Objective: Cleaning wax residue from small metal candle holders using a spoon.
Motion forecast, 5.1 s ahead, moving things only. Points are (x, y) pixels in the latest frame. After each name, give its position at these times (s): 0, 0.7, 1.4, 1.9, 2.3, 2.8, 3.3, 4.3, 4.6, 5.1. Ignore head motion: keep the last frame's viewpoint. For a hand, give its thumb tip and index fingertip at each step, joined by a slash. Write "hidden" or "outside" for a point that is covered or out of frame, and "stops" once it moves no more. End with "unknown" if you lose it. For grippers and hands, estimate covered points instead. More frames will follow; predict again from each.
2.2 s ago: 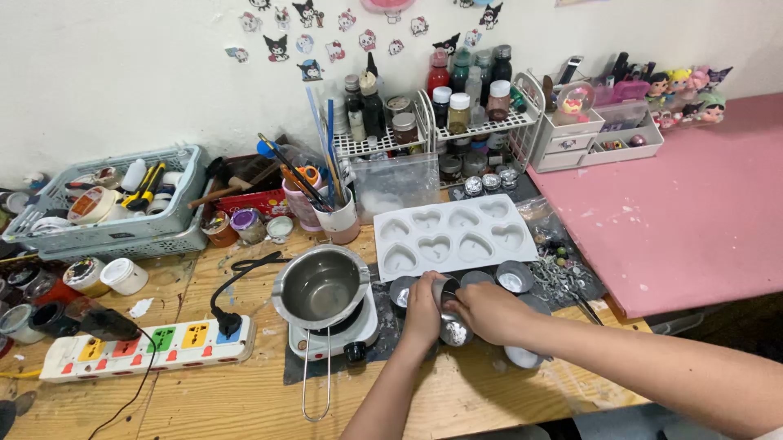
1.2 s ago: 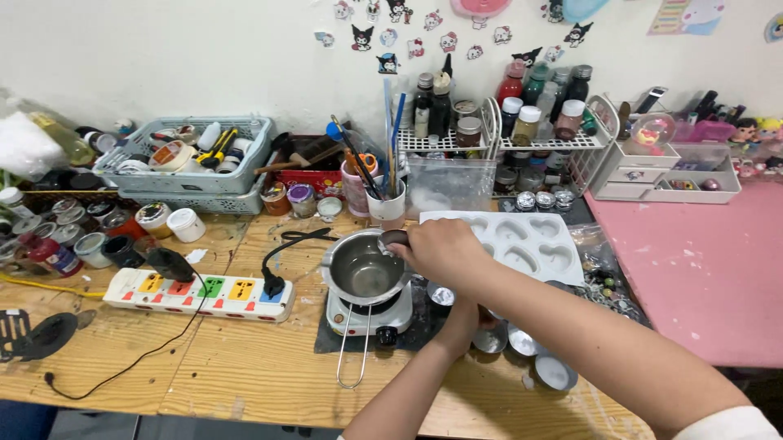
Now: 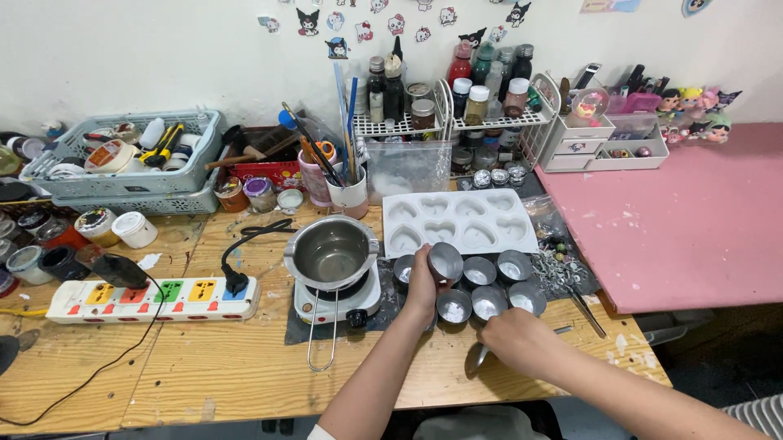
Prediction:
small metal candle holder: (444, 262) (460, 270) (447, 262) (444, 261) (438, 259) (430, 255) (434, 255) (429, 266) (422, 264) (428, 268)
metal spoon: (482, 352) (345, 234) (448, 213) (449, 254) (443, 254) (432, 247) (435, 247) (436, 258) (428, 263) hidden
left hand: (425, 246)/(444, 259) (442, 249)/(459, 259) (427, 240)/(448, 241) (418, 244)/(438, 240) (414, 248)/(433, 242) (405, 250)/(426, 237) (409, 242)/(439, 237) (409, 260)/(429, 248) (404, 260)/(425, 247) (413, 254)/(439, 252)
right hand: (500, 342)/(505, 344) (356, 250)/(354, 234) (456, 220)/(456, 215) (480, 263)/(477, 257) (468, 260)/(472, 259) (460, 263)/(457, 252) (461, 263)/(459, 251) (462, 266)/(463, 262) (451, 273)/(452, 269) (458, 279)/(458, 273)

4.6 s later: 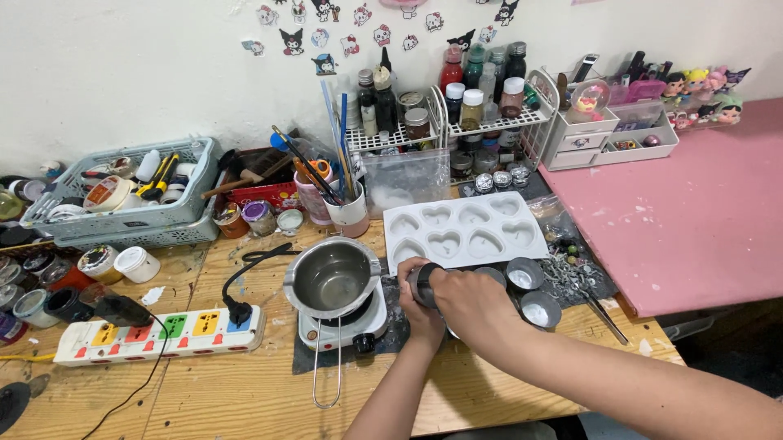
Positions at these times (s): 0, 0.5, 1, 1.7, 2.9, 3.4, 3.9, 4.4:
small metal candle holder: (422, 285) (429, 289) (441, 291) (455, 301) (441, 281) (451, 282) (449, 282) (439, 272)
metal spoon: (427, 285) hidden hidden hidden (355, 240) (348, 244) (349, 244) (407, 237)
left hand: (403, 282)/(425, 265) (411, 275)/(439, 271) (425, 269)/(453, 275) (448, 278)/(462, 295) (413, 260)/(439, 274) (421, 259)/(442, 274) (422, 259)/(446, 270) (413, 256)/(443, 260)
right hand: (452, 293)/(452, 289) (460, 299)/(460, 292) (467, 300)/(464, 295) (477, 313)/(473, 309) (347, 257)/(374, 243) (340, 261)/(346, 237) (342, 263)/(354, 238) (417, 239)/(421, 232)

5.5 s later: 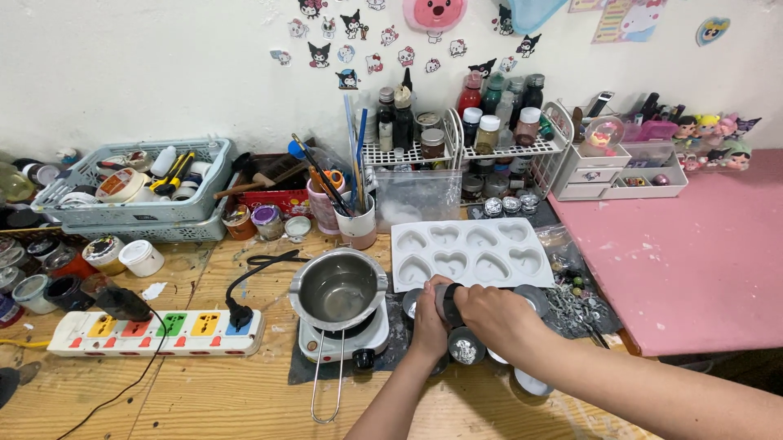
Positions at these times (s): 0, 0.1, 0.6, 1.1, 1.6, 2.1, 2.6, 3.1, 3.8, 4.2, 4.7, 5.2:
small metal candle holder: (448, 304) (450, 306) (451, 313) (462, 315) (449, 303) (427, 274) (450, 304) (448, 291) (441, 295) (443, 300) stops
metal spoon: hidden hidden hidden hidden (458, 304) (458, 266) (359, 260) (415, 249) (445, 293) hidden hidden hidden
left hand: (426, 282)/(455, 293) (431, 286)/(458, 297) (434, 296)/(460, 298) (450, 287)/(474, 305) (431, 283)/(459, 291) (398, 274)/(418, 259) (424, 274)/(449, 291) (422, 278)/(448, 275) (418, 284)/(444, 277) (422, 285)/(448, 286) (428, 279)/(455, 292) (429, 278)/(451, 298)
right hand: (480, 310)/(479, 305) (483, 311)/(481, 305) (483, 326)/(483, 318) (488, 338)/(485, 336) (452, 311)/(458, 327) (455, 271)/(462, 293) (355, 271)/(360, 256) (422, 255)/(428, 247) (469, 303)/(470, 298) (468, 305)/(468, 301) stops

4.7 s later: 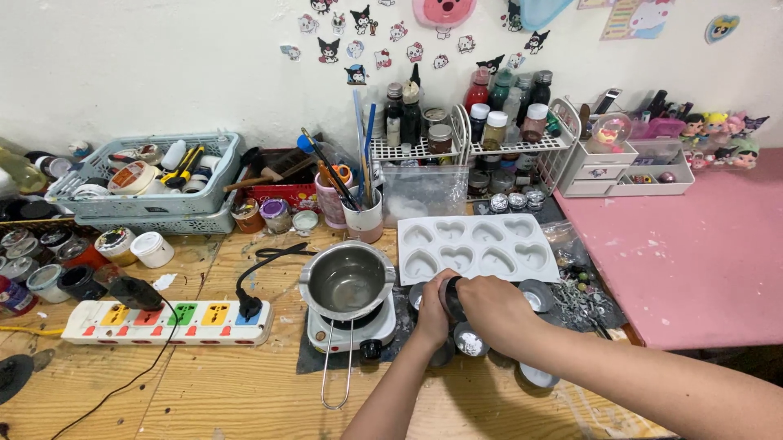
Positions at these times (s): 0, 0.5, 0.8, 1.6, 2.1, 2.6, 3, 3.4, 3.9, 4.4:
small metal candle holder: (450, 297) (450, 298) (453, 300) (459, 303) (455, 296) (451, 296) (453, 288) (454, 285) (439, 286) (438, 289)
metal spoon: hidden hidden hidden hidden (445, 274) (370, 250) (452, 255) (462, 277) (444, 281) (444, 283)
left hand: (435, 275)/(462, 287) (437, 273)/(458, 294) (440, 277)/(460, 295) (446, 280)/(466, 289) (429, 276)/(448, 290) (427, 268)/(451, 287) (423, 268)/(454, 268) (430, 274)/(453, 263) (413, 268)/(442, 269) (419, 269)/(442, 276)
right hand: (477, 307)/(477, 302) (476, 306)/(474, 303) (476, 309)/(475, 302) (482, 315)/(474, 307) (445, 274)/(456, 294) (375, 252)/(390, 248) (466, 261)/(468, 253) (490, 287)/(491, 284) (469, 289)/(470, 286) (470, 291)/(469, 287)

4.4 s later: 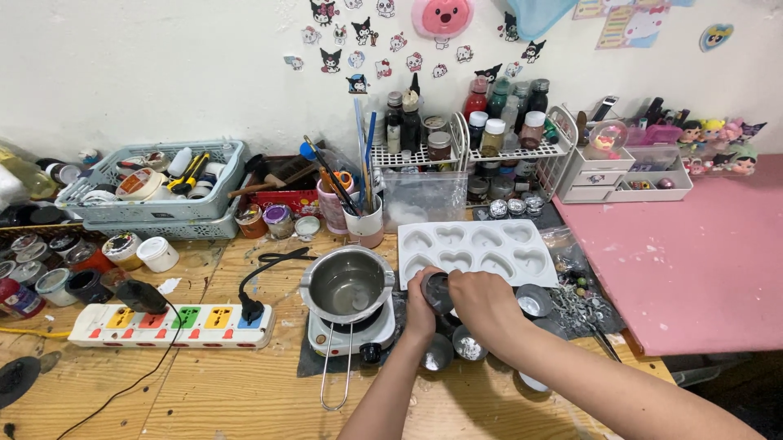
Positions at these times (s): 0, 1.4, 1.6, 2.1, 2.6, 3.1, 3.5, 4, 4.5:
small metal candle holder: (437, 292) (441, 291) (439, 291) (453, 300) (450, 290) (442, 300) stops
left hand: (418, 273)/(441, 279) (424, 275)/(445, 293) (427, 276)/(447, 299) (435, 278)/(452, 299) (429, 277)/(452, 271) (419, 283)/(442, 282) (427, 276)/(450, 285) (424, 277)/(448, 283) (435, 275)/(455, 287)
right hand: (467, 294)/(466, 289) (472, 287)/(467, 272) (465, 293)/(468, 287) (483, 294)/(480, 286) (485, 295)/(482, 288) (469, 306)/(469, 302) (476, 310)/(473, 304) (471, 303)/(471, 300) (470, 314)/(471, 313)

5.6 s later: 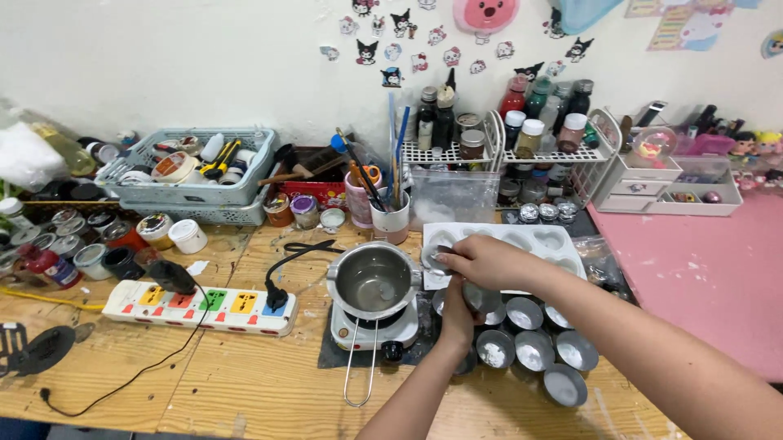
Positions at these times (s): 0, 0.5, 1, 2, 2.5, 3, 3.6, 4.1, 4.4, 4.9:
small metal candle holder: (481, 296) (480, 305) (478, 299) (471, 305) (488, 312) (489, 315) (484, 310) (486, 312) (485, 303) (488, 300)
metal spoon: (440, 257) (403, 256) (468, 249) (473, 305) (494, 313) (492, 315) (432, 268) (409, 251) (451, 248) (513, 269)
left hand: (454, 273)/(474, 280) (460, 277)/(474, 294) (450, 274)/(486, 285) (450, 280)/(481, 288) (468, 287)/(492, 302) (469, 291)/(489, 302) (459, 279)/(477, 291) (463, 278)/(481, 295) (465, 284)/(481, 283) (465, 278)/(493, 277)
right hand: (441, 262)/(457, 276) (405, 271)/(434, 255) (485, 252)/(487, 246) (503, 322)/(501, 317) (496, 321)/(513, 326) (497, 323)/(510, 324) (431, 266)/(456, 277) (405, 264)/(438, 250) (443, 267)/(447, 255) (503, 287)/(508, 274)

